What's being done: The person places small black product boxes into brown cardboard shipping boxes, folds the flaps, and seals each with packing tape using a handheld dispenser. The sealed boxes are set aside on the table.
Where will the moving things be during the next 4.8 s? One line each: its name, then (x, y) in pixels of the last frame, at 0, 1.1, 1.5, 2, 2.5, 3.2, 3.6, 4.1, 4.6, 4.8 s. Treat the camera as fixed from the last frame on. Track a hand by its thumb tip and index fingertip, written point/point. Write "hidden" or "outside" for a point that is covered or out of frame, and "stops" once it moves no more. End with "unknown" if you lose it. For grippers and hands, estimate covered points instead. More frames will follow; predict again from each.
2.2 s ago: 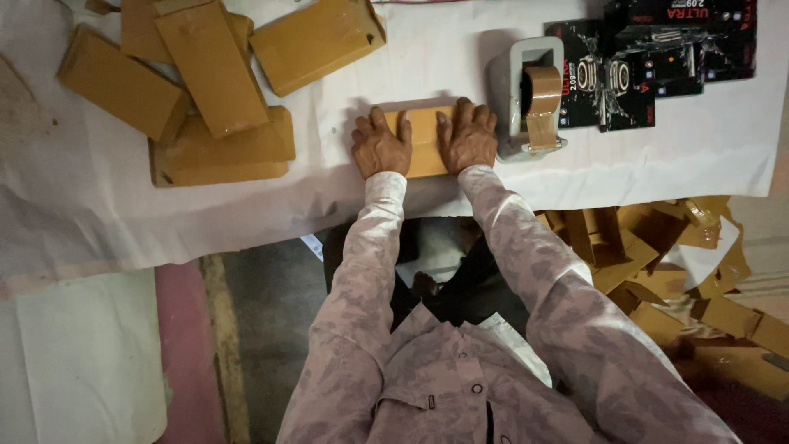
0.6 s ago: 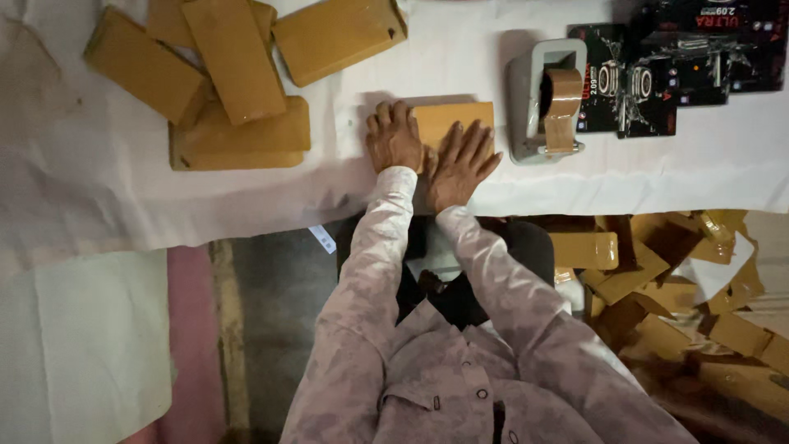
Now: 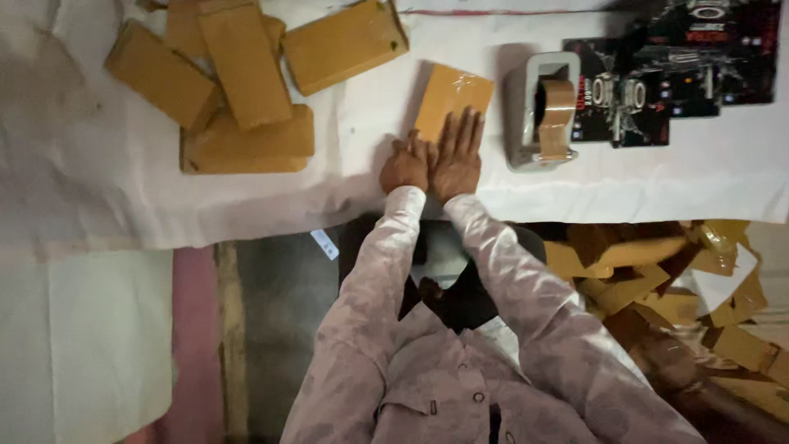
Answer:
right hand: (429, 141)/(454, 111) (424, 131)/(456, 85) (442, 115)/(483, 112) (442, 116)/(489, 107) (442, 116)/(480, 109) (464, 146)/(483, 137) (464, 132)/(473, 138) (459, 136)/(484, 142) (463, 134)/(478, 146) (461, 144)/(491, 150)

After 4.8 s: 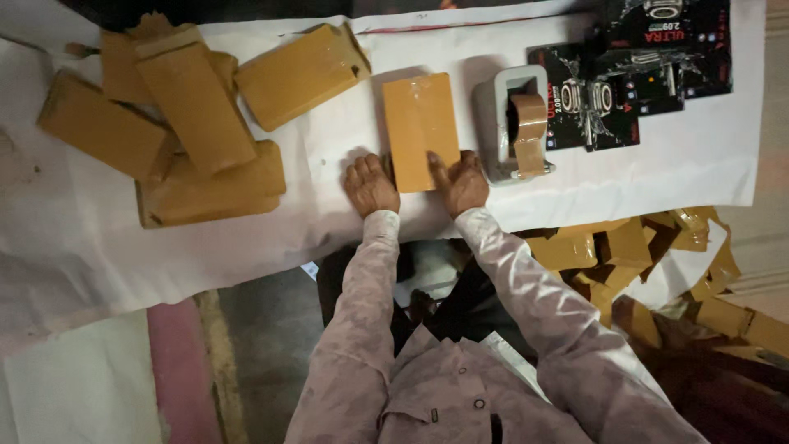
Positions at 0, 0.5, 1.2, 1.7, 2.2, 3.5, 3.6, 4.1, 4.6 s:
open-ended brown cardboard box: (302, 75) (302, 75) (302, 75) (314, 77) (348, 149) (373, 127) stops
left hand: (385, 163)/(375, 163) (393, 155)/(378, 159) (391, 167)/(376, 160) (364, 94)/(352, 64) (387, 195)/(383, 188) (374, 178)/(345, 147) stops
right hand: (429, 159)/(461, 160) (395, 132)/(423, 80) (397, 171)/(432, 113) (402, 173)/(442, 115) (415, 189)/(456, 131) (410, 177)/(457, 116) stops

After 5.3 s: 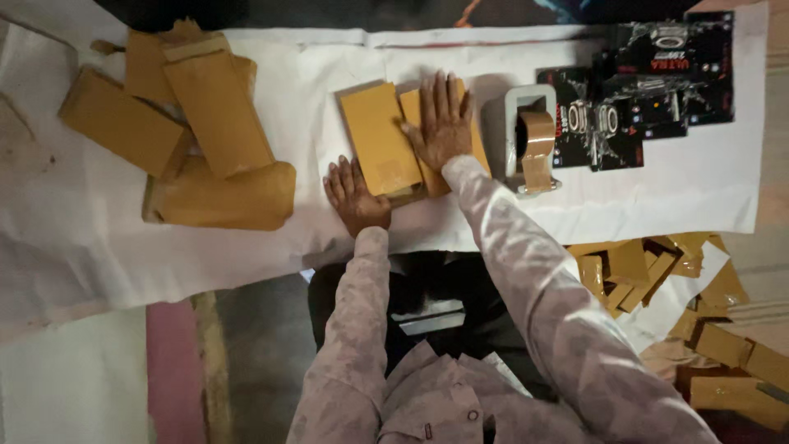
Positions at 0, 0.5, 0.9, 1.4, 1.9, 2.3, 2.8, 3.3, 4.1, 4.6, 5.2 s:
taped brown cardboard box: (443, 137) (446, 138) (448, 133) (448, 133) (443, 130) (450, 141) (655, 322) hidden hidden hidden hidden
open-ended brown cardboard box: (380, 139) (380, 139) (383, 134) (380, 135) (380, 129) (378, 134) (394, 136) (376, 132) (377, 123) stops
black ULTRA product box: (661, 49) (661, 49) (661, 49) (661, 49) hidden hidden hidden hidden (686, 43) (675, 40) (712, 64)
left hand: (377, 195)/(351, 158) (377, 193)/(352, 155) (409, 160)/(401, 128) (412, 126)/(395, 95) (408, 121)/(394, 92) (411, 124)/(395, 94) (424, 135)/(400, 99) (405, 161)/(379, 119) (409, 168)/(389, 121) (405, 166)/(383, 121) (401, 164)/(381, 117)
right hand: (401, 123)/(429, 79) (408, 157)/(437, 107) (412, 132)/(435, 91) (421, 127)/(439, 90) (435, 178)/(489, 160) (452, 184)/(477, 173) (650, 363)/(634, 354) (614, 247)/(609, 240) (577, 76)/(650, 22) (643, 69)/(664, 38) (683, 98)/(730, 79)

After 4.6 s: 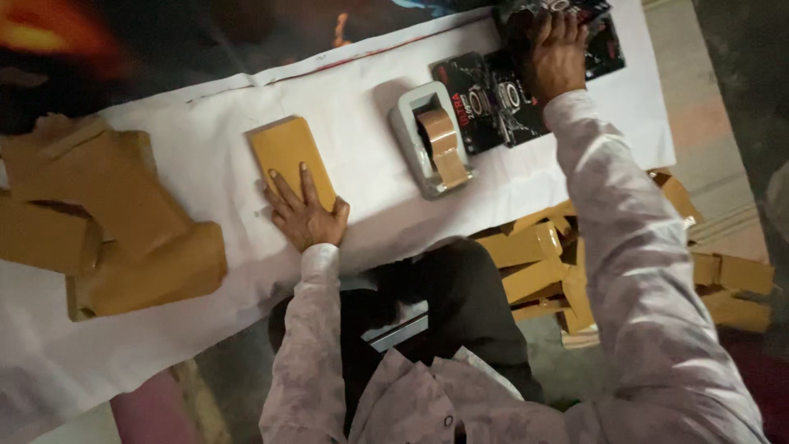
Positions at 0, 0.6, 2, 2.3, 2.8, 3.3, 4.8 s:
open-ended brown cardboard box: (293, 173) (293, 173) (293, 173) (293, 173) (293, 173) (303, 180) (345, 203)
black ULTRA product box: (552, 17) (597, 29) (518, 100) stops
black ULTRA product box: hidden (538, 41) (549, 46) (557, 45) (517, 95) (473, 121) (473, 121)
left hand: (336, 201)/(300, 164) (333, 200)/(297, 161) (335, 196)/(299, 160) (337, 203)/(301, 165) (339, 199)/(302, 165) (352, 207)/(310, 175) (385, 205)/(314, 185)
right hand: (540, 46)/(549, 13) (586, 63)/(622, 35) (552, 76)/(589, 67) (569, 74)/(581, 69) (543, 117)/(566, 108) (481, 196)/(497, 178) (391, 219)/(405, 189)

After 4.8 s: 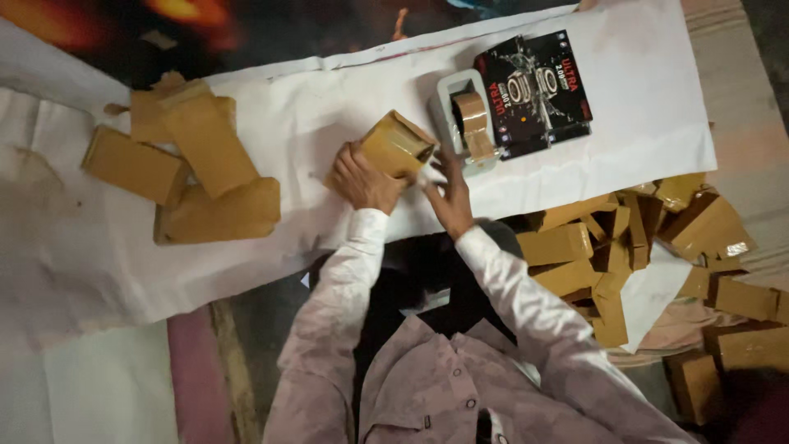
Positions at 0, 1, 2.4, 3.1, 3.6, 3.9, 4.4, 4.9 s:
open-ended brown cardboard box: (382, 155) (411, 176) (406, 195) (392, 173) (397, 183) (405, 185) (403, 182) (400, 194)
black ULTRA product box: (512, 95) (512, 95) (449, 121) (393, 155) (399, 151) hidden hidden hidden
left hand: (418, 167)/(357, 137) (392, 146)/(393, 140) (378, 146)/(387, 142) (357, 135)/(364, 132) (377, 146)/(379, 144) (392, 163)/(374, 146) (390, 154)/(390, 138) (401, 166)/(393, 142)
right hand: (422, 179)/(439, 154) (476, 130)/(485, 126) (456, 148)/(470, 119) (407, 155)/(400, 126) (408, 165)/(411, 150) (417, 162)/(430, 132) (413, 146)/(414, 123) (408, 148)/(407, 137)

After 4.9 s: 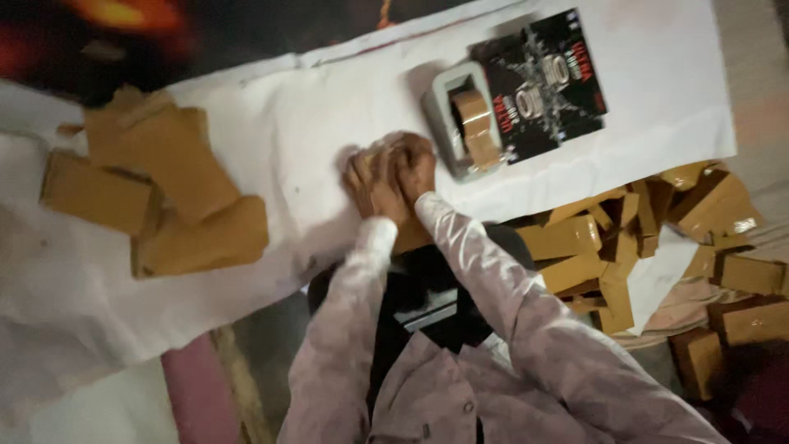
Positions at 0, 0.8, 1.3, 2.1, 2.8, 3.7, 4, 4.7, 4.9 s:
open-ended brown cardboard box: (397, 200) (410, 195) (402, 195) (408, 199) (417, 200) (415, 211) (408, 222) (419, 223) (419, 224)
grey tape dispenser: (465, 121) (465, 121) (465, 121) (443, 123) (450, 94) stops
strip of brown packing tape: hidden hidden hidden hidden (468, 141) (459, 159) (441, 178) (424, 184) (417, 185)
left hand: (397, 172)/(387, 149) (431, 208)/(426, 150) (431, 198)/(447, 158) (466, 179)/(433, 142) (441, 154)/(426, 148) (444, 172)/(416, 164) (441, 207)/(408, 166) (446, 212)/(404, 176) (444, 211)/(405, 177)
right hand: (402, 152)/(401, 141) (487, 148)/(493, 136) (479, 135)/(483, 133) (479, 160)/(495, 149) (470, 155)/(486, 146) (465, 159)/(468, 154) (450, 170)/(451, 167) (426, 183)/(426, 171) (414, 179)/(429, 167)

